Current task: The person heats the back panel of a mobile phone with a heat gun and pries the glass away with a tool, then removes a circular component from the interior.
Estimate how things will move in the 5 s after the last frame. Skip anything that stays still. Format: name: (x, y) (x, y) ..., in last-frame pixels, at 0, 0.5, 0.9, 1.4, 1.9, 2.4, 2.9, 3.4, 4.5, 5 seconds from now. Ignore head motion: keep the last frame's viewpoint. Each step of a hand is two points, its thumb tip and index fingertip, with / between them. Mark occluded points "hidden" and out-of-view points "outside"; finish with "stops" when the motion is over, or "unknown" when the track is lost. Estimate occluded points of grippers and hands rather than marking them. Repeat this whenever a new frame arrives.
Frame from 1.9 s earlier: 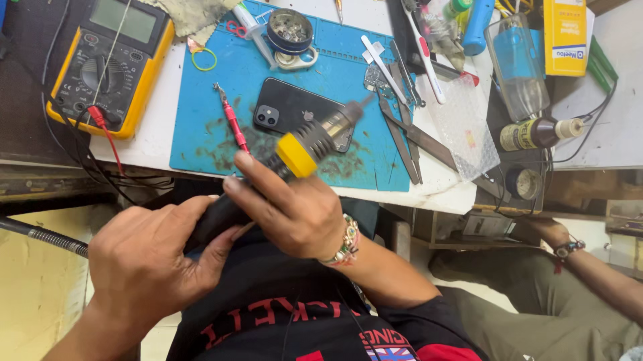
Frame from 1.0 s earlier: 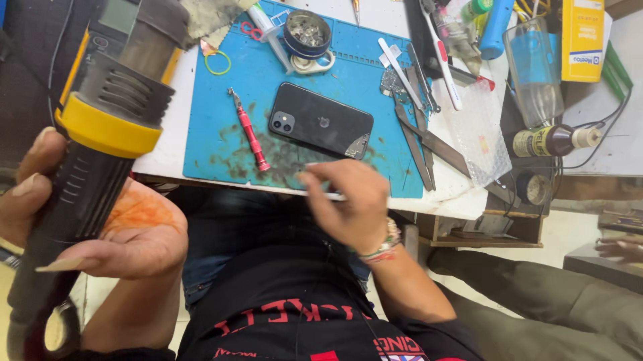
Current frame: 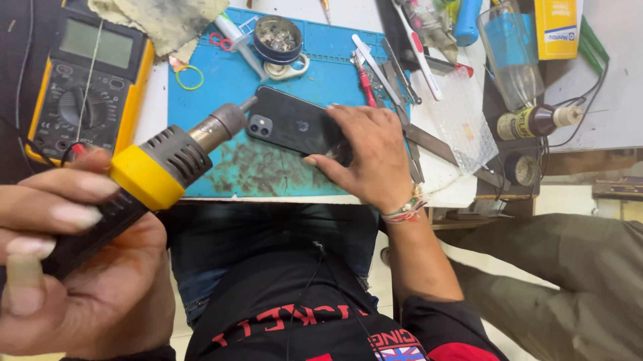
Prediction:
black and yellow heat gun: (136, 186) (264, 85) (283, 64) (275, 61) (300, 63) (302, 61) (286, 61) (294, 65) (287, 65) (294, 70)
black phone with cracked back: (300, 124) (315, 140) stops
left hand: outside/(31, 221) (258, 41)/(252, 89) (312, 18)/(299, 46) (319, 36)/(299, 59) (332, 36)/(314, 59) (323, 21)/(308, 47) (322, 28)/(301, 54) (335, 37)/(312, 69) (329, 40)/(308, 70) (328, 37)/(315, 63)
right hand: (308, 160)/(329, 108) (386, 148)/(397, 134) (417, 130)/(431, 119) (360, 156)/(367, 147) (342, 190)/(353, 194) (337, 190)/(350, 194) (333, 192)/(342, 198) (336, 190)/(345, 192) (489, 34)/(497, 27) (216, 261)/(199, 238)

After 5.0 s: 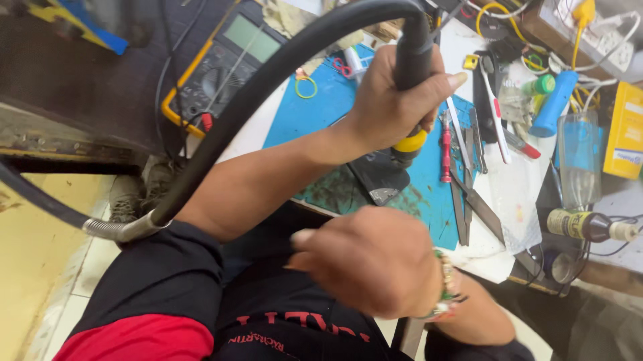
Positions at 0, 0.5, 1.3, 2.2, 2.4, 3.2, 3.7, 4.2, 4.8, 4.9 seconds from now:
black and yellow heat gun: (410, 100) (410, 68) (428, 57) (355, 107) (374, 114) (462, 115) (471, 120) (464, 113) stops
pink-handled blade tool: hidden hidden hidden (317, 297) (335, 303) (416, 217) (416, 211) (419, 203) stops
left hand: (456, 82)/(432, 100) (452, 58)/(432, 74) (475, 40)/(453, 68) (391, 73)/(373, 91) (427, 87)/(398, 110) (500, 144)/(467, 150) (500, 144)/(475, 152) (505, 130)/(462, 146) stops
right hand: (308, 259)/(312, 237) (47, 84)/(56, 75) (63, 98)/(39, 69) (304, 300)/(290, 293) (333, 292)/(319, 286) (410, 220)/(420, 209) (412, 215)/(420, 204) (414, 208)/(423, 200) (418, 204)/(426, 193) (418, 205)/(427, 194)

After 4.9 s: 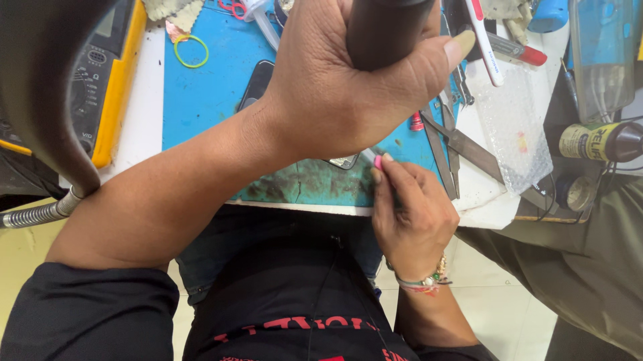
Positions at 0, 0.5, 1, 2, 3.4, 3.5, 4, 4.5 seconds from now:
black and yellow heat gun: (384, 35) (381, 26) (382, 27) (381, 40) (360, 19) stops
pink-handled blade tool: (380, 162) (365, 162) (371, 159) (376, 158) (378, 147) (378, 145) (377, 135) (377, 133)
left hand: (456, 50)/(399, 92) (436, 44)/(399, 81) (440, 46)/(388, 93) (457, 51)/(409, 89) (448, 5)/(388, 65) (447, 5)/(388, 69) outside/(406, 56) (431, 12)/(413, 43)
right hand: (378, 170)/(386, 155) (367, 171)/(371, 154) (370, 168)/(377, 153) (372, 162)/(379, 152) (377, 153)/(384, 138) (376, 152)/(383, 138) (376, 146)/(384, 128) (379, 142)/(383, 125)

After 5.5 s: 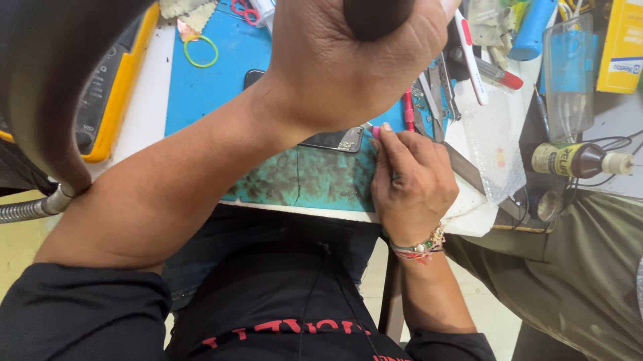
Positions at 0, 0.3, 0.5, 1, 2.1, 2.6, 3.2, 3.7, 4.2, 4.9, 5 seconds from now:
black and yellow heat gun: (378, 20) (379, 22) (377, 24) (351, 14) (349, 66) (319, 91) (186, 212) (156, 231) (110, 249) (237, 135) (241, 131)
black phone with cracked back: (306, 112) (306, 112) (306, 112) (306, 112) (306, 112) (306, 112) (306, 112) (295, 106) (302, 121) (322, 128) (322, 128)
pink-handled blade tool: (377, 132) (376, 131) (375, 130) (377, 116) (346, 129) (349, 142) (382, 113) (335, 127) (333, 113) (349, 179) (349, 175)
left hand: (444, 0)/(422, 35) (433, 7)/(419, 37) (436, 9)/(408, 47) (415, 20)/(409, 37) (348, 39)/(361, 36) (323, 60)/(349, 49) (73, 262)/(90, 261) outside/(38, 315) outside (306, 100)/(284, 137) (307, 101)/(286, 136)
right hand: (379, 140)/(383, 125) (379, 141)/(382, 124) (379, 141)/(380, 125) (378, 125)/(387, 108) (352, 140)/(352, 127) (354, 154)/(360, 140) (381, 120)/(390, 106) (317, 153)/(311, 84) (306, 144)/(344, 94) (355, 192)/(350, 165) (355, 188)/(352, 163)

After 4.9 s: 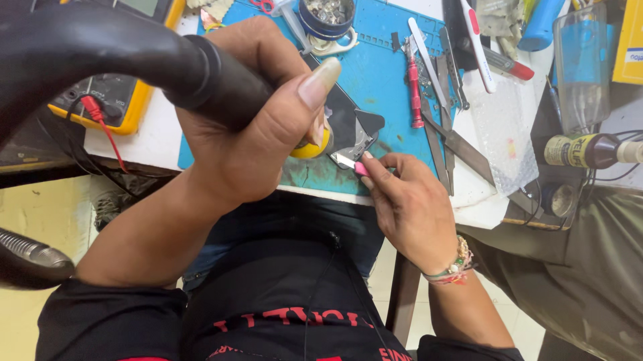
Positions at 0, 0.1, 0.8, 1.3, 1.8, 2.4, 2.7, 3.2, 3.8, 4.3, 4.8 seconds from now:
black and yellow heat gun: (256, 108) (260, 106) (256, 99) (237, 83) (235, 77) (230, 69) (266, 63) (332, 46) (325, 52) (327, 44) (322, 42)
pink-handled blade tool: (362, 169) (361, 166) (362, 162) (363, 162) (362, 161) (362, 160) (361, 161) (361, 160) (372, 162) (386, 148) (384, 134)
left hand: (321, 77)/(299, 112) (322, 79)/(301, 113) (314, 73)/(296, 106) (298, 49)/(289, 90) (290, 40)/(281, 79) (282, 24)/(276, 61) (308, 14)/(310, 41) (403, 32)/(379, 69) (397, 44)/(372, 66) (395, 32)/(369, 61) (394, 25)/(374, 50)
right hand: (367, 182)/(363, 156) (367, 179)/(365, 154) (371, 176)/(365, 151) (371, 173)/(367, 152) (372, 173)/(366, 151) (371, 174)/(366, 151) (372, 173)/(364, 152) (372, 172)/(365, 151) (377, 171)/(380, 157) (390, 155)/(392, 143) (391, 143)/(393, 128)

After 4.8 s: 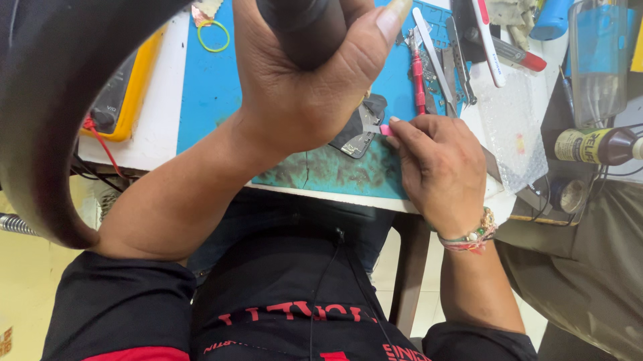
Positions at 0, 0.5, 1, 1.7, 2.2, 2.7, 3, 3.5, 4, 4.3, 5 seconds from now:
black and yellow heat gun: (311, 38) (308, 37) (309, 26) (304, 24) (299, 33) (316, 59) (311, 58) (304, 52) (298, 50) (297, 49) (282, 63)
left hand: (391, 16)/(370, 45) (374, 15)/(391, 14) (375, 1)/(370, 37) outside/(359, 33) outside/(348, 25) outside/(348, 10) outside/(322, 16) outside/(302, 29) outside/(296, 25) outside/(293, 23) (354, 30)/(326, 68)

